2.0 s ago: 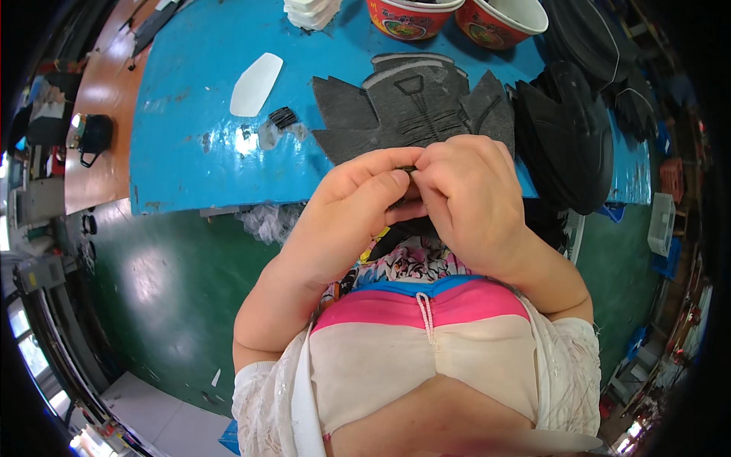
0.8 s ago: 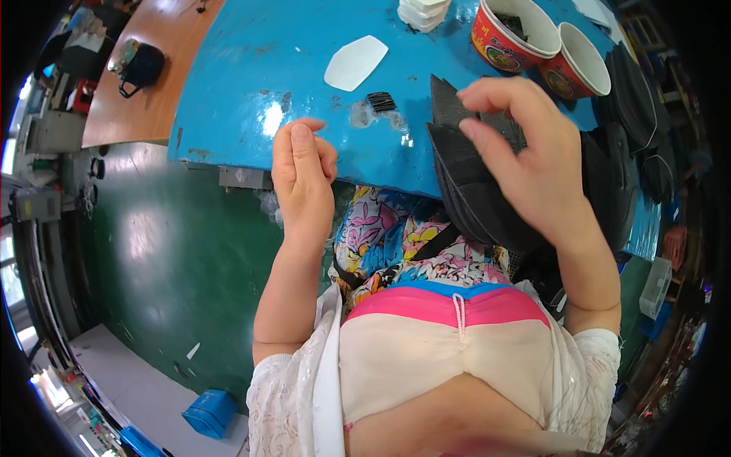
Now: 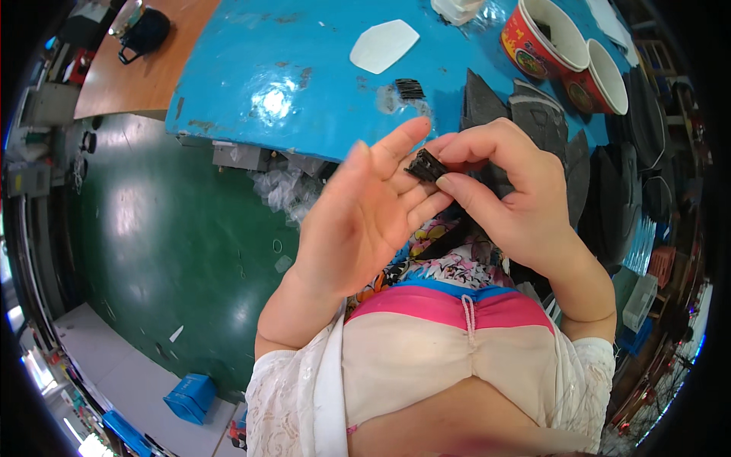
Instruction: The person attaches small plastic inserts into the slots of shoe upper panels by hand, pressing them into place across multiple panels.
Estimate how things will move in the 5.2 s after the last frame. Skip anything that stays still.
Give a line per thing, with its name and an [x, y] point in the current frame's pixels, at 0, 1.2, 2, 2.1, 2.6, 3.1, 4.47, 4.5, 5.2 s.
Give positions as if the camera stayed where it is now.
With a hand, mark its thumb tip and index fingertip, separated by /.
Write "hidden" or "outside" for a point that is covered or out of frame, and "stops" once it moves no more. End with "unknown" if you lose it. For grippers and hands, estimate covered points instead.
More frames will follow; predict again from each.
small bundle of black plastic strips: [426, 167] [508, 218] [392, 67] [389, 71] [390, 75] [519, 190] [529, 235] [528, 236] [519, 225]
left hand: [338, 137]/[427, 122] [503, 231]/[527, 199] [383, 72]/[390, 56] [381, 74]/[389, 60] [383, 73]/[389, 63] [511, 214]/[520, 165] [527, 253]/[539, 234] [526, 254]/[537, 235] [524, 232]/[544, 217]
right hand: [451, 179]/[449, 153] [517, 221]/[546, 214] [544, 206]/[556, 194] [540, 205]/[552, 193] [540, 203]/[551, 190] [529, 210]/[552, 190] [533, 240]/[557, 230] [531, 239]/[556, 232] [561, 230]/[579, 222]

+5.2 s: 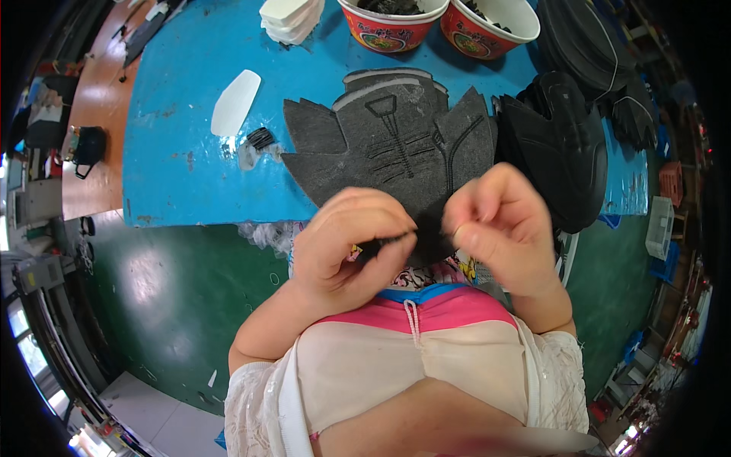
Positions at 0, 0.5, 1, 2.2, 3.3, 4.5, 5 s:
small bundle of black plastic strips: [391, 240] hidden hidden hidden hidden [344, 228] [425, 205]
dark gray shoe upper with black stitching: [397, 151] [397, 151] [397, 151] [397, 151] [397, 151] [498, 147] [561, 149]
left hand: [412, 240]/[412, 225] [396, 216]/[422, 196] [400, 205]/[415, 166] [351, 226]/[378, 177] [344, 218]/[369, 178] [333, 235]/[341, 185] [409, 210]/[422, 163]
right hand: [457, 228]/[482, 210] [448, 162]/[450, 156] [456, 174]/[444, 154] [431, 192]/[411, 171] [426, 188]/[406, 168] [581, 180]/[600, 175] [482, 216]/[495, 203]

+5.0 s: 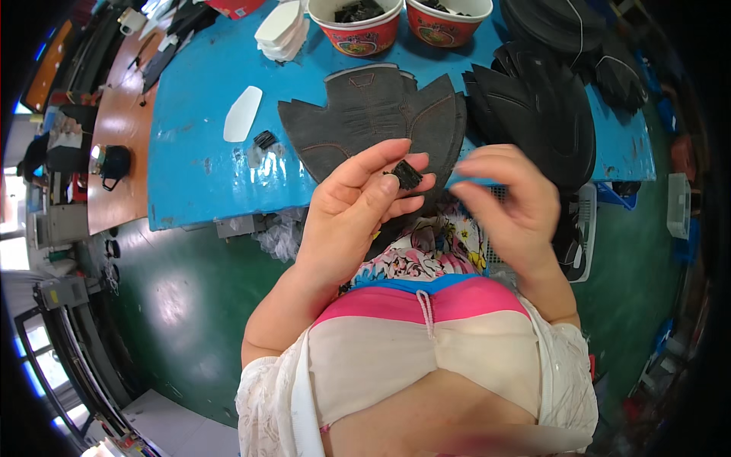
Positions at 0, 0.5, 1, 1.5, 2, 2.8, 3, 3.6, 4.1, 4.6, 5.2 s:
small bundle of black plastic strips: [405, 175] [374, 205] hidden hidden hidden [356, 195] [345, 173] hidden hidden hidden hidden
thin black plastic strip: hidden hidden hidden hidden hidden hidden [382, 158] [378, 145] [373, 137] [384, 136] hidden
left hand: [389, 179]/[400, 140] [381, 204]/[385, 181] [397, 220]/[397, 184] [384, 178]/[392, 144] [380, 174]/[389, 138] [369, 201]/[360, 176] [355, 183]/[361, 151] [358, 187]/[358, 175] [358, 202]/[364, 178] [367, 193]/[374, 171] [362, 189]/[369, 169]
right hand: [463, 180]/[469, 163] [413, 200]/[427, 178] [427, 128]/[431, 116] [418, 140]/[412, 129] [435, 147]/[420, 129] [405, 197]/[419, 170] [399, 163]/[423, 143] [400, 142]/[406, 132] [394, 136]/[392, 130] [424, 142]/[401, 126] [410, 149]/[389, 137]

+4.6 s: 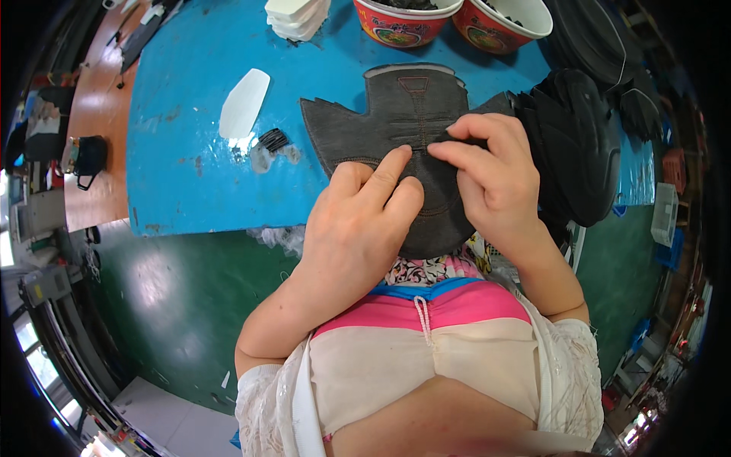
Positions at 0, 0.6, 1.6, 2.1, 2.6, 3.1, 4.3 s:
left hand: [393, 211]/[405, 189] [387, 206]/[399, 186] [391, 178]/[398, 166] [397, 167]/[399, 159] [394, 166]/[396, 158] [393, 195]/[399, 177] [400, 207]/[414, 176]
right hand: [460, 160]/[443, 143] [443, 164]/[424, 151] [466, 157]/[453, 144] [467, 169]/[435, 153] [470, 165]/[450, 145] [460, 167]/[426, 156] [459, 155]/[471, 150]

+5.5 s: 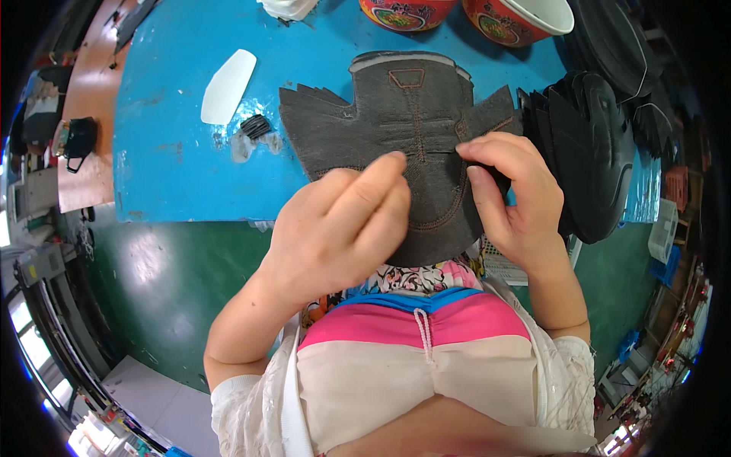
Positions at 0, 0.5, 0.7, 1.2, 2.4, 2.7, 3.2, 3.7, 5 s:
flat bundle of black plastic strips: [255, 127] [255, 127] [255, 127] [255, 127] [255, 127] [255, 129] [308, 146] [404, 234] hidden
left hand: [379, 202]/[395, 186] [370, 202]/[389, 186] [379, 207]/[390, 185] [378, 260]/[384, 229] [297, 203]/[345, 221] [258, 180]/[258, 159] [257, 174]/[226, 140] [420, 252]/[419, 221] [405, 208]/[418, 192]
right hand: [470, 172]/[469, 156] [434, 178]/[419, 155] [427, 186]/[408, 156] [430, 238]/[421, 229] [323, 223]/[313, 221] [268, 112]/[256, 106] [348, 167]/[320, 138] [433, 244]/[443, 226] [451, 137]/[467, 127]

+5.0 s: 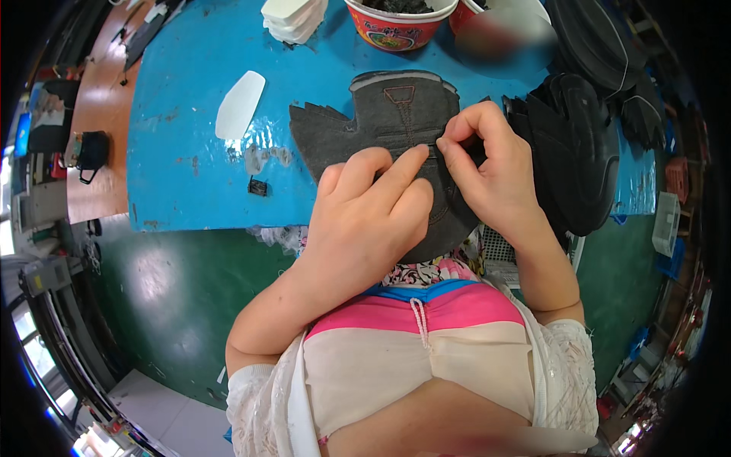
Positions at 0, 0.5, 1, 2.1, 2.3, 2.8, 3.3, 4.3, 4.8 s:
flat bundle of black plastic strips: hidden hidden [424, 238] [398, 243] [382, 222] hidden hidden [421, 246] [412, 247]
left hand: [405, 209]/[416, 193] [409, 194]/[418, 176] [411, 244]/[425, 222] [409, 254]/[416, 227] [385, 222]/[386, 203] [373, 203]/[379, 186] [373, 197]/[380, 181] [427, 260]/[430, 238] [425, 262]/[429, 246]
right hand: [443, 143]/[456, 132] [460, 159]/[450, 143] [438, 240]/[438, 222] [424, 242]/[437, 224] [430, 200]/[444, 181] [417, 151]/[422, 141] [441, 163]/[415, 147] [441, 246]/[457, 232] [435, 249]/[464, 240]

